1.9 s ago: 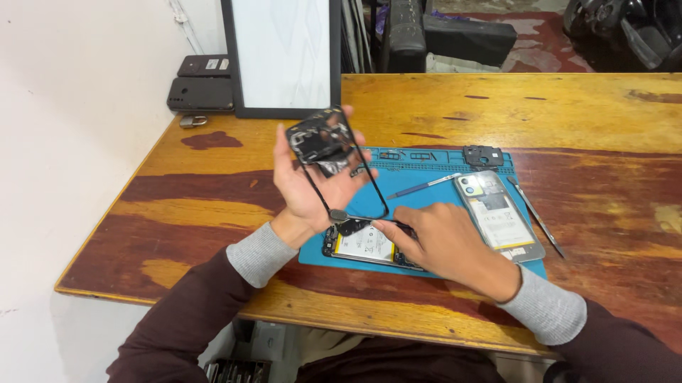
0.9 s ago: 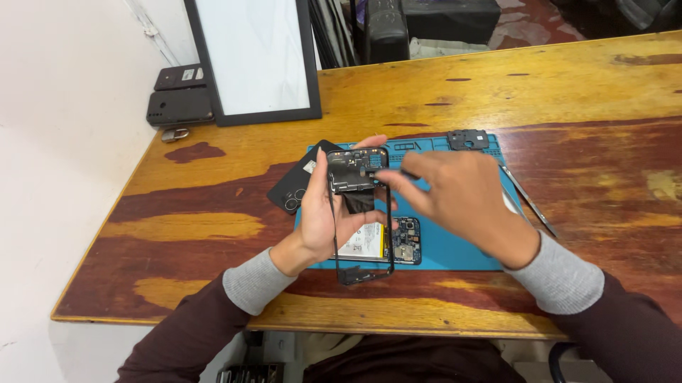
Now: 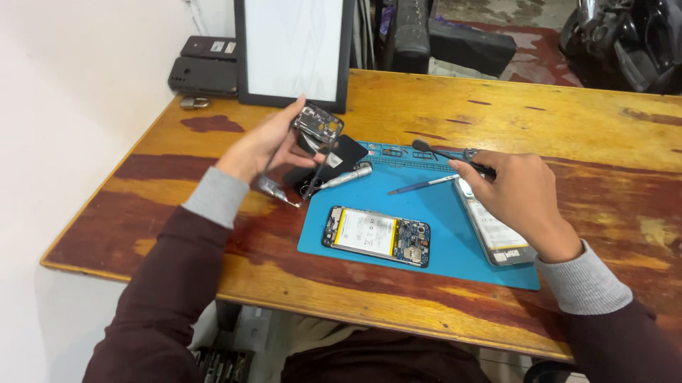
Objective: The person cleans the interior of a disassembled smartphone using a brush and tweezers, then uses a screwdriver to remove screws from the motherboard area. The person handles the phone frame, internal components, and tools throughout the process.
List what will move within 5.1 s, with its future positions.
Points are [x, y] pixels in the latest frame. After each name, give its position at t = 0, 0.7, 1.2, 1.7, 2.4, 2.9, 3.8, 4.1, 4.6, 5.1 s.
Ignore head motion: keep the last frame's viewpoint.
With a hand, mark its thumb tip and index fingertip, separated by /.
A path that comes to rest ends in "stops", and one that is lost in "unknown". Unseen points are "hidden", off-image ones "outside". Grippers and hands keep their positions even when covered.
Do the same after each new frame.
black phone mid-frame: [302, 155] [302, 142] [275, 158] stops
black cleaning brush: [458, 159] [457, 164] [460, 166] [425, 179] [450, 181] [421, 206] [451, 181] [445, 156] [440, 151] [441, 158]
black phone back cover: [330, 164] [330, 164] [327, 153] [355, 148] [388, 167] [379, 154] [389, 173] [387, 176] [386, 173] [383, 166]
left hand: [301, 95]/[328, 121] [334, 152]/[304, 134] [335, 144]/[319, 133] [339, 120]/[378, 140] [361, 134]/[404, 139] [349, 124]/[391, 130] [365, 140]/[409, 156] [370, 144]/[411, 159] [368, 143]/[408, 153] [362, 133]/[405, 144]
right hand: [452, 166]/[472, 160] [450, 170]/[469, 172] [451, 172]/[470, 175] [421, 187]/[428, 189] [426, 182]/[431, 187] [411, 211]/[419, 221] [431, 178]/[441, 186] [438, 160]/[449, 168] [441, 155]/[449, 171] [433, 161]/[437, 170]

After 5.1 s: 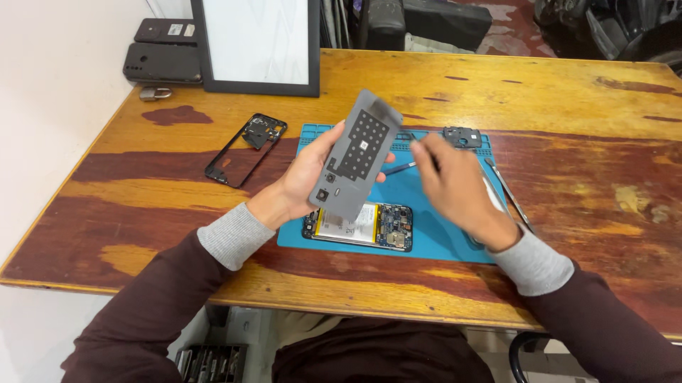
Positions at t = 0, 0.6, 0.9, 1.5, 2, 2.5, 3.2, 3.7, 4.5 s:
black cleaning brush: [420, 144] [371, 201] [383, 189] [393, 209] [423, 225] [426, 186] [397, 187] stops
black phone back cover: [356, 155] [252, 119] [252, 143] [262, 152] stops
opened phone with yellow-edged battery: [358, 224] [358, 224] [358, 224] [358, 224] [363, 226] [361, 225] [360, 225] [339, 213] [337, 214]
blue-handled metal pry tool: [408, 166] [408, 166] [408, 166] [408, 166] [408, 166] [408, 166] [403, 170] [413, 138] [402, 174]
left hand: [340, 121]/[384, 130] [277, 128]/[254, 99] [279, 152]/[253, 129] [311, 150]/[294, 111] [363, 267]/[382, 201] [367, 251]/[370, 203] [374, 257]/[390, 209] [363, 232]/[360, 182] [375, 232]/[373, 197]
right hand: [413, 147]/[419, 156] [380, 206]/[387, 206] [392, 197]/[398, 201] [396, 257]/[394, 201] [429, 224]/[452, 231] [431, 196]/[438, 191] [411, 170]/[414, 165] [424, 152]/[415, 136] [405, 195]/[401, 188]

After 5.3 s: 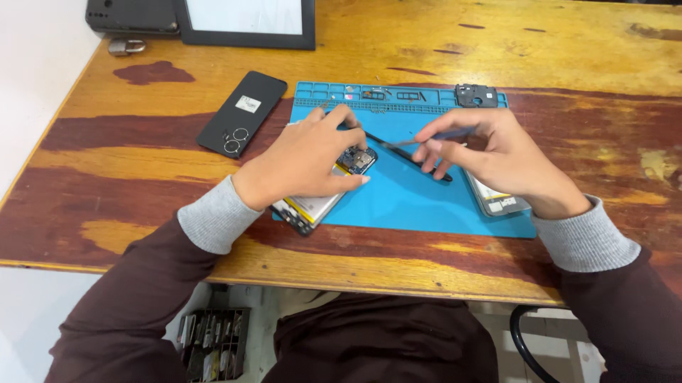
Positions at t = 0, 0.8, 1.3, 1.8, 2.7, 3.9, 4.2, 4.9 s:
opened phone with yellow-edged battery: [325, 185] [339, 204] stops
blue-handled metal pry tool: [432, 138] [436, 156] [429, 166] [427, 168] [429, 166] [401, 158] [401, 162] [398, 167]
left hand: [362, 182]/[360, 151] [379, 200]/[369, 155] [377, 205]/[371, 157] [378, 205]/[370, 159] [378, 207]/[370, 168] [365, 206]/[375, 166] stops
right hand: [431, 147]/[418, 141] [434, 163]/[428, 161] [429, 173]/[419, 165] [423, 175]/[421, 170] [423, 176]/[427, 174] [397, 177]/[392, 166] [397, 179]/[392, 167] [396, 189]/[391, 175]

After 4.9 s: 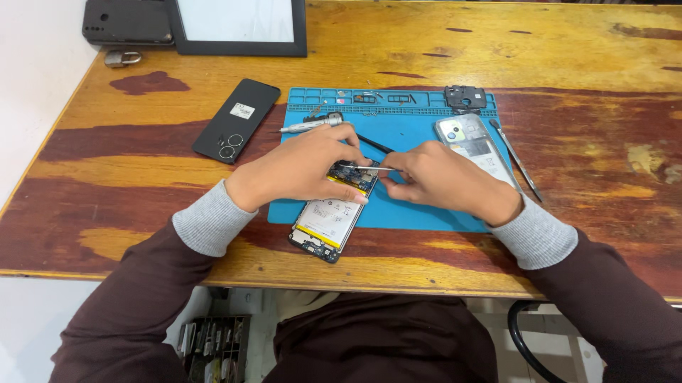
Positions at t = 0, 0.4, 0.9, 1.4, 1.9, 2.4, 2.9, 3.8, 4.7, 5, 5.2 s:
blue-handled metal pry tool: [388, 169] [393, 169] [430, 110] [409, 140] [407, 153] [401, 139] [405, 136] [400, 134] stops
left hand: [359, 206]/[366, 170] [358, 206]/[366, 167] [364, 197]/[360, 171] [339, 210]/[356, 146] [360, 163]/[351, 154] [359, 163]/[355, 155] [356, 173]/[360, 159] [359, 176]/[360, 161] [356, 177]/[362, 161] [355, 178]/[368, 166] [358, 178]/[370, 164]
right hand: [389, 191]/[383, 177] [394, 198]/[390, 191] [433, 127]/[425, 100] [413, 148]/[411, 143] [411, 163]/[401, 145] [412, 121]/[400, 135] [415, 117]/[402, 132] [403, 118]/[400, 132] [398, 114]/[398, 133] [393, 120]/[393, 134] [389, 131]/[385, 138]

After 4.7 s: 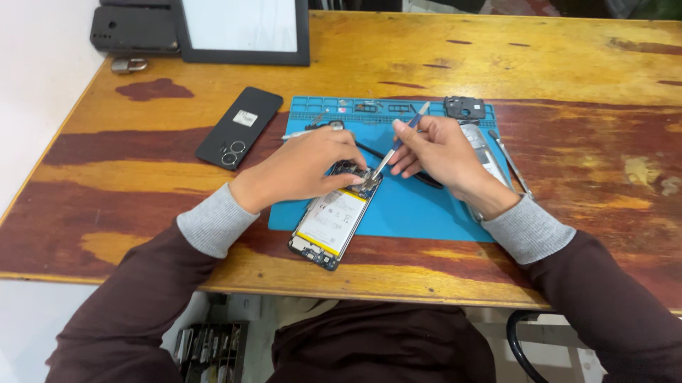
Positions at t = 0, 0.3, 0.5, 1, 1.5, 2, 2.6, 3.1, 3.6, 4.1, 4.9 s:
blue-handled metal pry tool: [401, 141] [394, 143] [396, 142] [400, 139] [396, 143] [394, 142] [397, 144] [392, 139] [387, 138] [377, 134] [377, 138]
left hand: [356, 185]/[362, 169] [355, 186]/[368, 174] [358, 186]/[370, 172] [355, 183]/[366, 167] [359, 184]/[365, 168] [358, 185]/[365, 168] [361, 186]/[363, 168] [353, 182]/[361, 165] [353, 183]/[361, 164] [342, 173]/[349, 153] [348, 175]/[346, 151]
right hand: [398, 124]/[397, 142] [394, 130]/[393, 143] [389, 140]/[385, 147] [391, 137]/[389, 148] [392, 136]/[389, 147] [393, 136]/[388, 147] [388, 140]/[384, 148] [388, 135]/[381, 141] [378, 137]/[377, 147] [372, 132]/[368, 137] [370, 133]/[369, 142]

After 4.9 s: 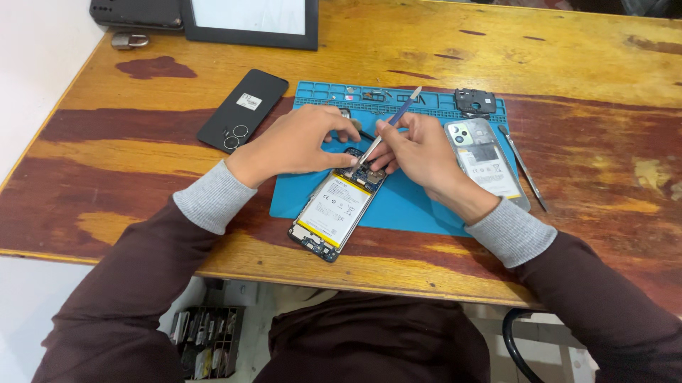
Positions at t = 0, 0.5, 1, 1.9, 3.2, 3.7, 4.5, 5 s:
blue-handled metal pry tool: [387, 130] [467, 82] [423, 118] [419, 134] [426, 128] [417, 135] [406, 152] [402, 155]
left hand: [356, 166]/[355, 142] [342, 162]/[357, 154] [339, 172]/[352, 167] [365, 186]/[367, 169] [374, 221]/[367, 155] stops
right hand: [380, 124]/[378, 134] [457, 73]/[441, 92] [412, 128]/[412, 123] [407, 140]/[414, 145] [412, 130]/[413, 136] [405, 144]/[407, 137] [390, 167]/[395, 153] [388, 170]/[393, 157]

